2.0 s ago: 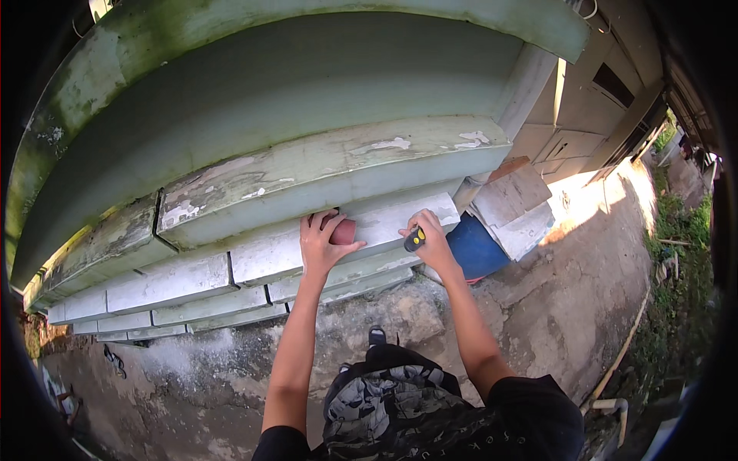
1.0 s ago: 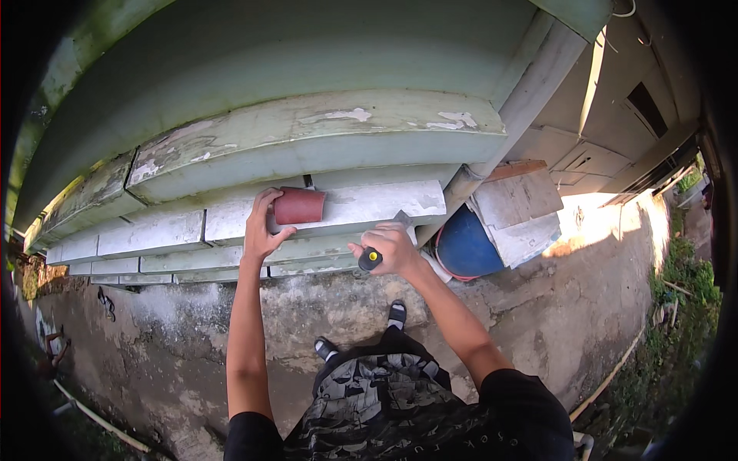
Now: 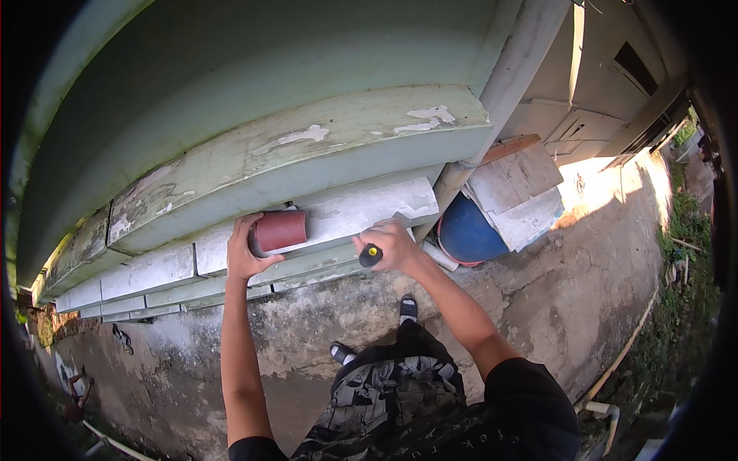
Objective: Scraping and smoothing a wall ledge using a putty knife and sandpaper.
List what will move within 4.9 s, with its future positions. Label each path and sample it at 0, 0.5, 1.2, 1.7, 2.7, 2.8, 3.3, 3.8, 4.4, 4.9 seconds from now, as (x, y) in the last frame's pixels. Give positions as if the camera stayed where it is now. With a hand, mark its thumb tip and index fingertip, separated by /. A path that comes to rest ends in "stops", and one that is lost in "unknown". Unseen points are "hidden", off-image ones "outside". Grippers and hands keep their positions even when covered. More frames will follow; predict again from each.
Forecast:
putty knife with black and yellow handle: (383, 240) (368, 256) (398, 215) (384, 238) (372, 230) (373, 237) (364, 242) (372, 233) (367, 233) (381, 221)
right hand: (354, 243)/(372, 249) (338, 263)/(358, 267) (367, 213)/(383, 221) (354, 236)/(372, 245) (348, 240)/(353, 238) (354, 238)/(359, 237) (344, 244)/(347, 243) (345, 239)/(352, 238) (343, 240)/(345, 236) (355, 230)/(361, 225)

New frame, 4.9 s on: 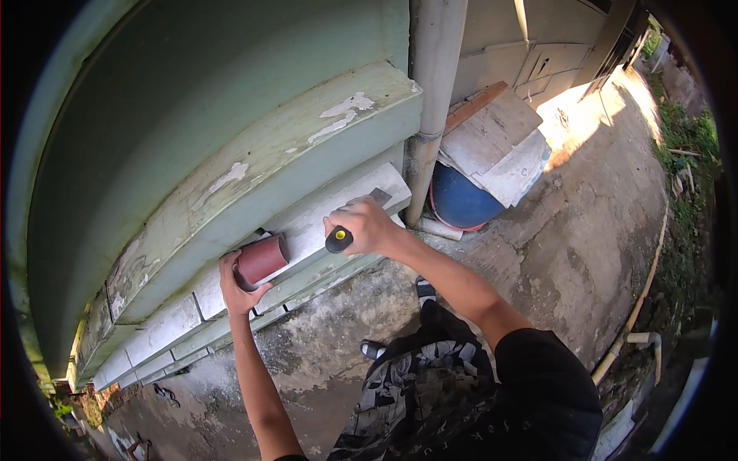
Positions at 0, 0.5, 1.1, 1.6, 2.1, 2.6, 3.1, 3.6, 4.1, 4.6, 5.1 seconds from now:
putty knife with black and yellow handle: (356, 220) (348, 220) (335, 232) (352, 206) (347, 219) (354, 218) (355, 223) (359, 230) (360, 226) (360, 223) (363, 211)
right hand: (333, 236)/(337, 230) (325, 234)/(327, 230) (313, 247)/(310, 239) (334, 219)/(330, 211) (326, 237)/(321, 226) (333, 233)/(332, 227) (334, 229)/(337, 227) (335, 232)/(346, 234) (334, 226)/(354, 230) (341, 225)/(357, 230) (347, 207)/(361, 213)

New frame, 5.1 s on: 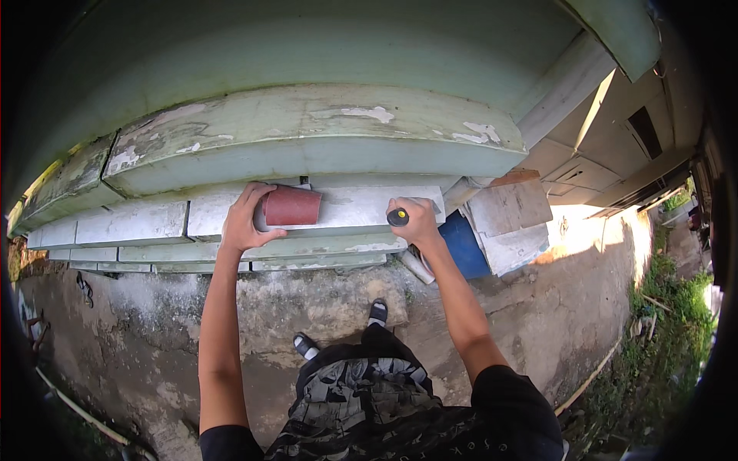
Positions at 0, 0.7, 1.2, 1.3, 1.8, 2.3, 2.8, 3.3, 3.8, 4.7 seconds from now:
red sandpaper roll: (291, 209) (287, 208) (282, 211) (283, 208) (280, 208) (279, 207) (279, 207) (289, 214) (256, 287) (241, 372)
putty knife with black and yellow handle: (401, 214) (404, 235) (407, 236) (406, 220) (398, 217) (384, 214) (373, 217) (443, 241) (458, 228) (205, 258)
left hand: (286, 233)/(273, 187) (285, 236)/(270, 191) (280, 237)/(265, 191) (282, 238)/(268, 191) (279, 233)/(263, 187) (277, 235)/(261, 188) (276, 233)/(261, 189) (288, 234)/(269, 206) (265, 304)/(241, 303) (251, 376)/(227, 373)
right hand: (388, 204)/(398, 215) (384, 222)/(397, 234) (384, 225)/(399, 235) (389, 214)/(397, 220) (375, 219)/(379, 215) (362, 221)/(364, 210) (348, 228)/(349, 220) (429, 232)/(443, 224) (470, 245)/(469, 230) (212, 279)/(202, 268)

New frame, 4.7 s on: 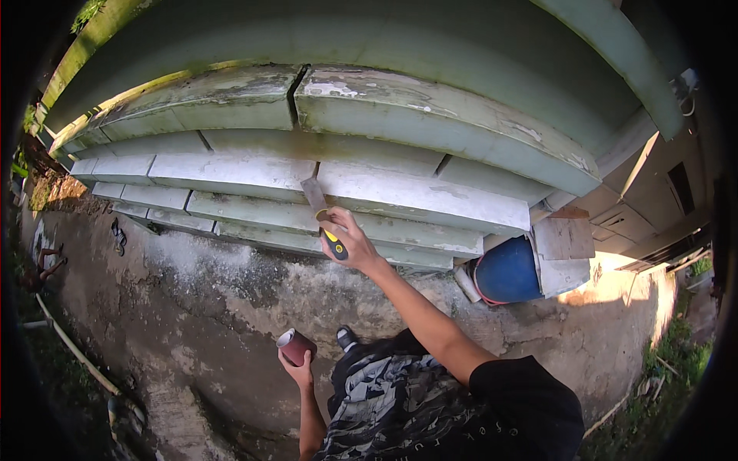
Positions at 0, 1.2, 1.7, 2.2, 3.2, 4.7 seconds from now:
red sandpaper roll: (296, 347) (326, 183) (285, 181) (276, 176) (274, 170) (257, 174)
putty knife with black and yellow handle: (324, 218) (516, 230) (512, 240) (471, 228) (458, 220) (512, 233)
left hand: (308, 353)/(280, 346) (312, 198)/(316, 168) (291, 196)/(277, 172) (270, 193)/(270, 167) (271, 189)/(275, 162) (255, 194)/(259, 169)
right hand: (322, 240)/(320, 226) (514, 239)/(520, 229) (506, 246)/(513, 239) (467, 236)/(468, 233) (451, 234)/(461, 220) (505, 241)/(510, 239)

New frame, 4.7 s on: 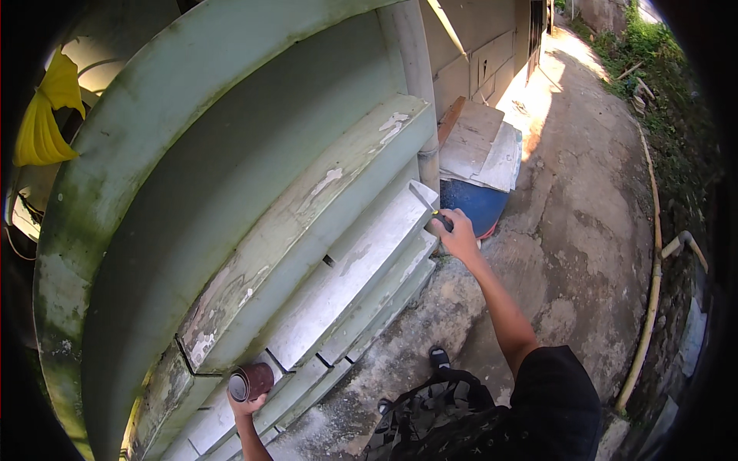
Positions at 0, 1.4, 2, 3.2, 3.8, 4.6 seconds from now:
putty knife with black and yellow handle: (435, 211) (309, 360) (343, 313) (359, 289) (294, 370) (339, 324)
right hand: (437, 223)/(439, 215) (312, 368)/(320, 365) (341, 321)/(352, 321) (361, 304)/(363, 289) (311, 379)/(301, 364) (340, 336)/(339, 322)

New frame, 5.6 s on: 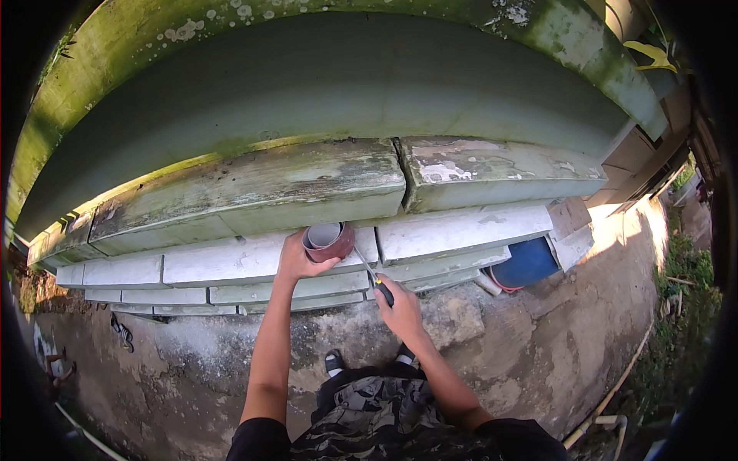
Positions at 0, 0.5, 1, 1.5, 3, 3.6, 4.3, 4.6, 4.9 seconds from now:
red sandpaper roll: (329, 240) (314, 240) (312, 240) (314, 238) (312, 240) (312, 239) (318, 242) stops
putty knife with black and yellow handle: (376, 278) (364, 283) (380, 270) (361, 263) (409, 266) (421, 266) stops
left hand: (337, 260)/(324, 232) (327, 257)/(312, 234) (323, 251)/(308, 232) (325, 252)/(310, 232) (324, 254)/(311, 235) (325, 255)/(312, 236) (327, 259)/(314, 234) (328, 259)/(312, 231) (326, 257)/(309, 228)
right hand: (380, 290)/(384, 274) (369, 299)/(367, 279) (379, 290)/(380, 270) (363, 282)/(363, 262) (413, 272)/(417, 258) (422, 272)/(424, 252) stops

